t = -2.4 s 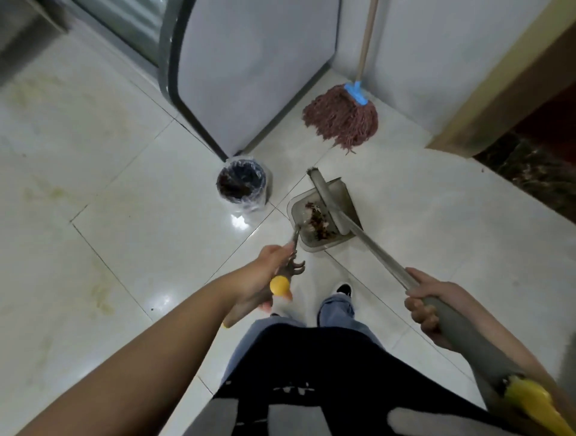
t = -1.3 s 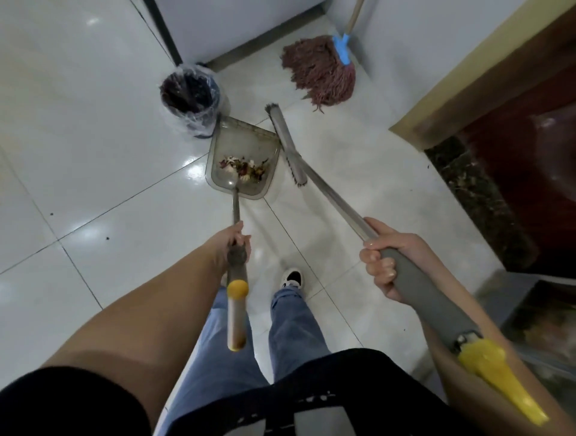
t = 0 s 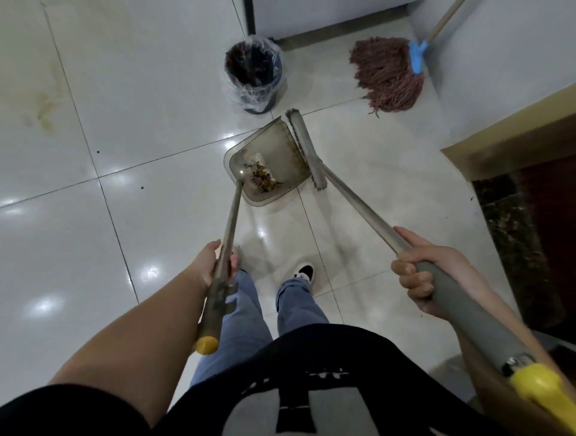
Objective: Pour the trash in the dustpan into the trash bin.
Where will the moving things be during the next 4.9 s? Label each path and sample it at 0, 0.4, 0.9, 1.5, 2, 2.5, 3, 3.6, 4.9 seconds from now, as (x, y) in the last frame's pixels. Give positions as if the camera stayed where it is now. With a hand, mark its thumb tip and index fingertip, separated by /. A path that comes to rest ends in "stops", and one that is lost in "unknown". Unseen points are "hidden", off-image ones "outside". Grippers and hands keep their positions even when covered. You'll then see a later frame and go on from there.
long-handled translucent dustpan: (254, 173) (227, 139) (178, 78) outside outside outside outside outside outside
grey broom with yellow handle tip: (371, 218) (379, 211) (404, 193) (292, 44) outside outside outside outside outside
pile of food scraps and paper: (261, 175) (236, 143) (192, 86) outside outside outside outside outside outside
right hand: (392, 258)/(380, 219) (437, 283)/(385, 206) outside/(448, 177) (393, 117)/(350, 68) (365, 40)/(341, 25) outside outside outside outside

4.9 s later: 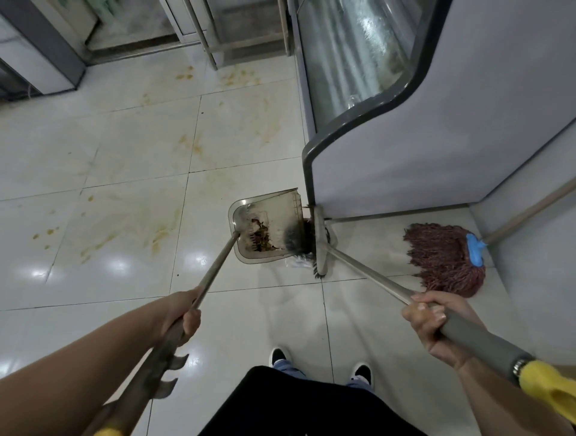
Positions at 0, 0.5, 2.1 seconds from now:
long-handled translucent dustpan: (252, 230) (251, 228) (270, 240)
grey broom with yellow handle tip: (387, 284) (398, 301) (448, 321)
pile of food scraps and paper: (260, 236) (261, 234) (282, 247)
left hand: (201, 285)/(193, 309) (181, 304)/(166, 342) (179, 342)/(156, 390)
right hand: (432, 312)/(428, 302) (454, 346)/(443, 327) (513, 368)/(487, 348)

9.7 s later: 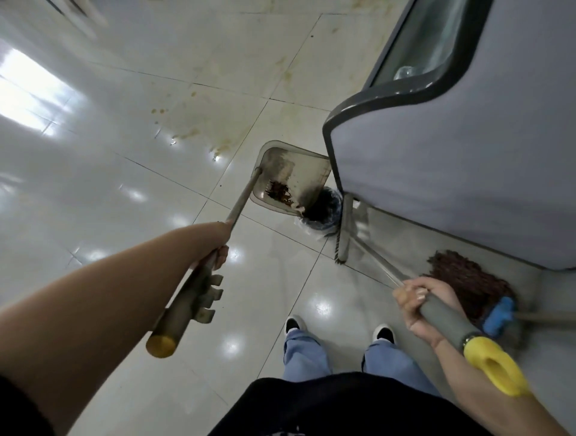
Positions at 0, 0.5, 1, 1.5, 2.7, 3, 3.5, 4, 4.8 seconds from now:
long-handled translucent dustpan: (274, 176) (300, 174) (306, 172) (299, 179) (277, 185) (274, 186) (268, 194) (267, 191) (264, 192)
grey broom with yellow handle tip: (389, 270) (401, 273) (408, 272) (402, 280) (362, 277) (357, 273) (355, 275) (348, 275) (346, 281)
small black trash bin with plastic liner: (320, 212) (320, 212) (320, 212) (320, 212) (305, 217) (285, 228) stops
pile of food scraps and paper: (280, 193) (306, 193) (310, 191) (304, 197) (281, 196) (279, 201) (277, 211) (266, 206) (259, 205)
left hand: (232, 221)/(223, 245) (273, 213)/(279, 226) (278, 219)/(277, 238) (253, 234)/(256, 253) (228, 249)/(224, 279) (227, 245)/(221, 275) (214, 258)/(209, 290) (207, 257)/(199, 289) (192, 259)/(191, 295)
right hand: (423, 297)/(418, 286) (429, 295)/(423, 288) (429, 294)/(423, 288) (422, 300)/(419, 294) (362, 293)/(374, 291) (363, 287)/(373, 285) (358, 288)/(366, 287) (352, 290)/(361, 287) (352, 295)/(358, 295)

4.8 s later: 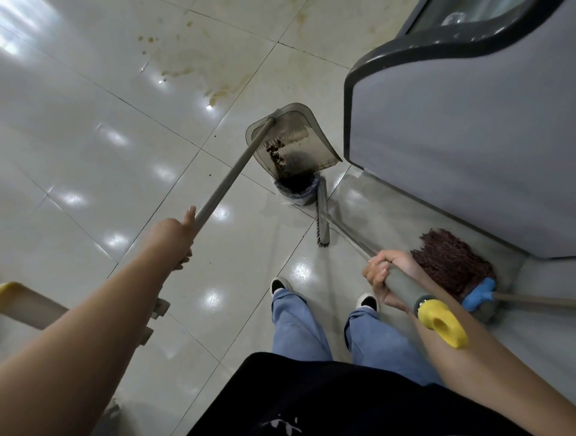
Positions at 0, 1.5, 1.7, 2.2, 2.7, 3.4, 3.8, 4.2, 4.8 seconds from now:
long-handled translucent dustpan: (283, 140) (282, 152) (283, 150) (275, 152) (283, 144) (277, 153) (272, 142) (287, 171) (314, 248)
grey broom with yellow handle tip: (364, 247) (366, 253) (367, 252) (365, 239) (367, 232) (367, 230) (375, 222) (420, 243) (410, 364)
pile of food scraps and paper: (275, 155) (278, 177) (276, 179) hidden hidden hidden hidden hidden hidden
left hand: (195, 208)/(193, 246) (208, 256)/(192, 283) (200, 248)/(183, 277) (191, 245)/(186, 275) (193, 253)/(187, 283) (185, 261)/(183, 290) (135, 251)/(137, 286) (110, 302)/(112, 345) (185, 321)/(177, 353)
right hand: (368, 263)/(377, 263) (389, 272)/(393, 262) (388, 275)/(394, 265) (384, 255)/(392, 249) (392, 247)/(397, 243) (395, 248)/(398, 242) (406, 243)/(407, 236) (474, 275)/(463, 254) (441, 434)/(454, 393)

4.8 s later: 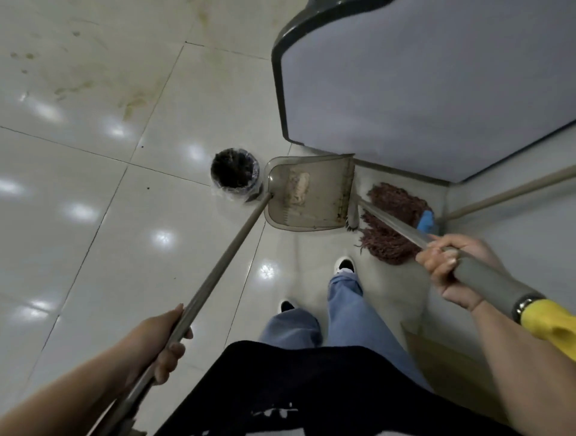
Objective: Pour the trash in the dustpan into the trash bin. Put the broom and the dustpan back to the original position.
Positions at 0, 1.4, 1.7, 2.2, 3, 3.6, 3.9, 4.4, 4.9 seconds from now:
long-handled translucent dustpan: (293, 193) (348, 197) (338, 183) (349, 164) (373, 86) (367, 87) (368, 83) (357, 65) (368, 60)
grey broom with yellow handle tip: (409, 234) (388, 215) (373, 200) (390, 131) (399, 63) (395, 79) (397, 93) (414, 93) (410, 75)
left hand: (185, 301)/(187, 332) (342, 219)/(349, 220) (340, 173)/(356, 188) (358, 104)/(362, 139) (375, 58)/(387, 76) (377, 20)/(385, 48) (384, 15)/(392, 42) (427, 6)/(431, 42) (452, 23)/(440, 64)
right hand: (451, 260)/(446, 245) (384, 232)/(393, 231) (367, 192)/(365, 199) (393, 108)/(392, 105) (391, 51)/(386, 57) (398, 53)/(383, 71) (401, 65)/(388, 79) (446, 57)/(418, 81) (461, 59)/(415, 76)

